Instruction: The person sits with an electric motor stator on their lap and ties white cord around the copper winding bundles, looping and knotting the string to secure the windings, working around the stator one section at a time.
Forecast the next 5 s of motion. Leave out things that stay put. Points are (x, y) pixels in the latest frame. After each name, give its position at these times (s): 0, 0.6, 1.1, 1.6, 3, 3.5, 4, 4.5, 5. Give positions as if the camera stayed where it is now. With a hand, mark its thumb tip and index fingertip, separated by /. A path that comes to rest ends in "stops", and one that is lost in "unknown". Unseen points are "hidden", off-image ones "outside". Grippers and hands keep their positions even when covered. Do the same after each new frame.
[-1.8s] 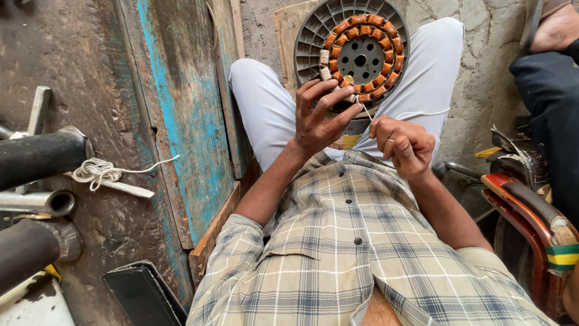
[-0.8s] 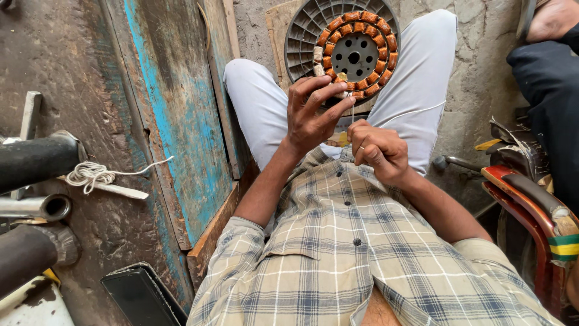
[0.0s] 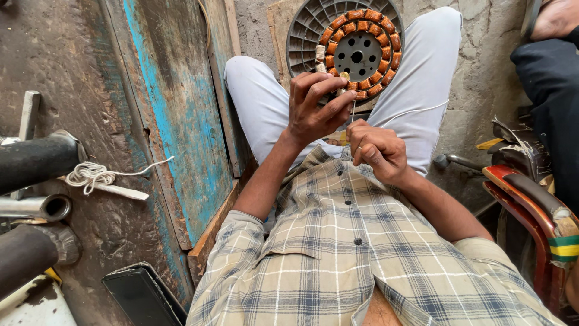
long white binding cord: (364, 140) (375, 134) (350, 135) (378, 163) (331, 118) (310, 109) (291, 96) (279, 86) (278, 84)
left hand: (349, 100)/(353, 95) (352, 104)/(354, 102) (344, 99)/(336, 90) (361, 169)/(364, 164) (269, 104)/(284, 111) (320, 129)/(328, 132) (336, 141)/(334, 135) (346, 144)/(344, 131) (348, 148)/(345, 129)
right hand: (367, 150)/(361, 164) (400, 135)/(384, 158) (364, 149)/(354, 164) (416, 182)/(406, 180) (398, 131)/(404, 126) (388, 129)/(395, 124) (361, 136)/(366, 126) (357, 136)/(363, 127) (355, 138)/(364, 129)

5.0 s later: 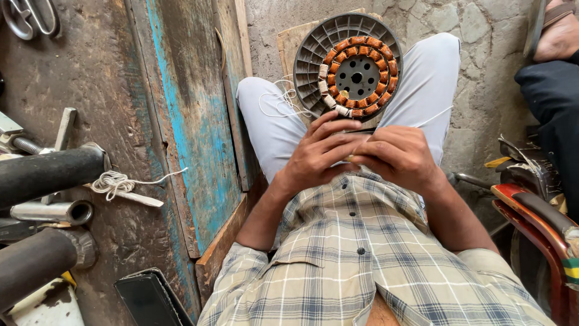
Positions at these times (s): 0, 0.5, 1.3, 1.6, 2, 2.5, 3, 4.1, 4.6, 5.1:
long white binding cord: (286, 103) (286, 104) (295, 110) (287, 105) (305, 131) (320, 185) (351, 188) (338, 195) (347, 201) (348, 200)
left hand: (353, 164)/(350, 146) (356, 161)/(350, 134) (206, 102)/(221, 98) (353, 161)/(352, 139) (254, 133)/(266, 135) (328, 178)/(339, 165) (360, 151)/(364, 138) (346, 145)/(342, 136) (342, 133)/(340, 126) (344, 128)/(341, 124)
right hand: (360, 154)/(369, 146) (355, 152)/(362, 144) (399, 118)/(407, 113) (359, 155)/(366, 145) (411, 126)/(416, 118) (412, 121)/(415, 119) (375, 156)/(373, 149) (372, 140)/(374, 132) (392, 124)/(401, 121) (398, 115)/(408, 117)

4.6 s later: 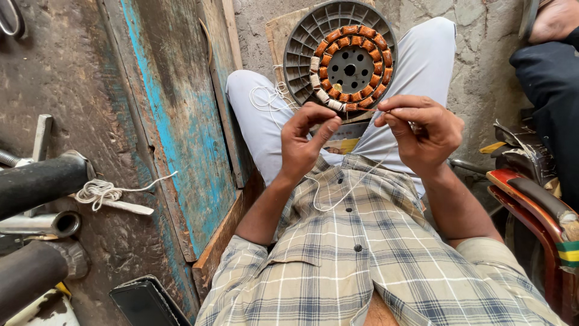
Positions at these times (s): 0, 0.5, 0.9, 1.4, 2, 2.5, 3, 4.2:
long white binding cord: (344, 195) (345, 193) (346, 191) (348, 182) (343, 170) (348, 121) (336, 136) (332, 113)
left hand: (337, 125)/(334, 118) (338, 120)/(335, 116) (338, 120)/(337, 116) (354, 123)/(338, 117) (347, 119)/(343, 108) (348, 129)/(347, 121) (354, 202)/(359, 196) (330, 137)/(333, 135)
right hand: (388, 115)/(397, 112) (393, 105)/(404, 106) (390, 108)/(400, 109) (385, 80)/(391, 79) (360, 82)/(362, 74) (344, 158)/(344, 152) (371, 198)/(357, 162) (383, 127)/(379, 111)

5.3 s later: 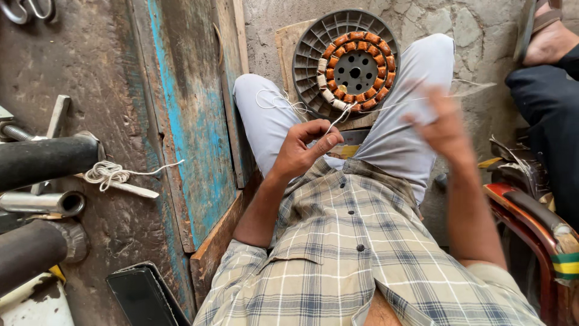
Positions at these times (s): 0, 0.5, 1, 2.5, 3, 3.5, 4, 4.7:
long white binding cord: (346, 113) (376, 108) (403, 98) (361, 104) (348, 104) (378, 87) (380, 93) (377, 94)
left hand: (334, 140)/(338, 141) (330, 134)/(334, 136) (336, 132)/(339, 131) (330, 123)/(335, 123) (335, 114)/(348, 118) (346, 95)/(344, 86) (347, 112)/(347, 105) (349, 113)/(347, 100)
right hand: (401, 112)/(421, 83) (460, 89)/(494, 58) (538, 46)/(558, 34) (434, 108)/(423, 104) (347, 130)/(350, 114) (358, 117)/(368, 117) (356, 120)/(367, 121) (354, 124)/(361, 122)

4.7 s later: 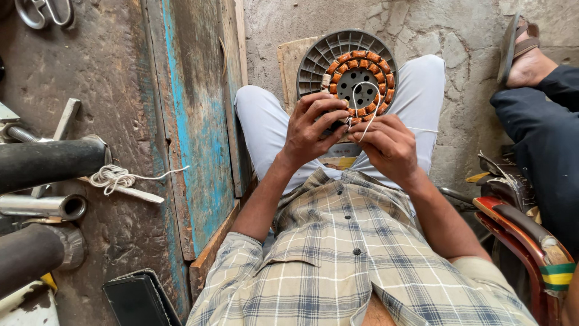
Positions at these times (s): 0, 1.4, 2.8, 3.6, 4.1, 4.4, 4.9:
long white binding cord: (374, 109) (372, 99) (356, 148) (354, 182) (367, 153) (358, 146) (326, 123)
left hand: (347, 126)/(345, 113) (356, 128)/(353, 114) (352, 127)/(351, 114) (358, 180)/(360, 170) (335, 143)/(332, 144) (346, 177)/(338, 149) (279, 113)/(257, 99)
right hand: (351, 137)/(358, 135) (383, 126)/(390, 106) (364, 160)/(356, 172) (363, 210)/(363, 206) (440, 156)/(432, 151) (350, 169)/(353, 162) (389, 136)/(391, 131)

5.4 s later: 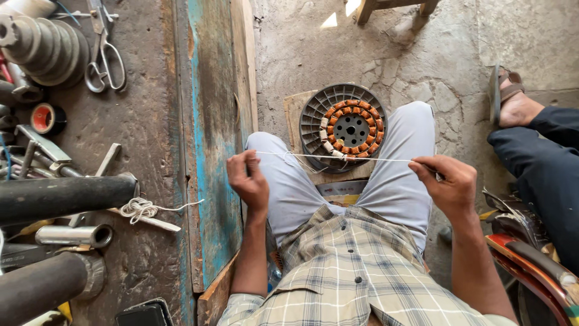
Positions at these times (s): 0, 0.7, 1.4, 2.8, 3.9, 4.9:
long white binding cord: (330, 158) (328, 168) (287, 161) (302, 163) (296, 157) (290, 160)
left hand: (256, 153)/(254, 151) (327, 178)/(314, 155) (346, 200)/(345, 183) (304, 165)/(295, 154) (245, 152)/(242, 147) (344, 195)/(341, 188)
right hand: (410, 160)/(415, 156) (372, 188)/(374, 180) (362, 198)/(364, 189) (374, 183)/(376, 177) (390, 168)/(393, 164) (361, 187)/(362, 179)

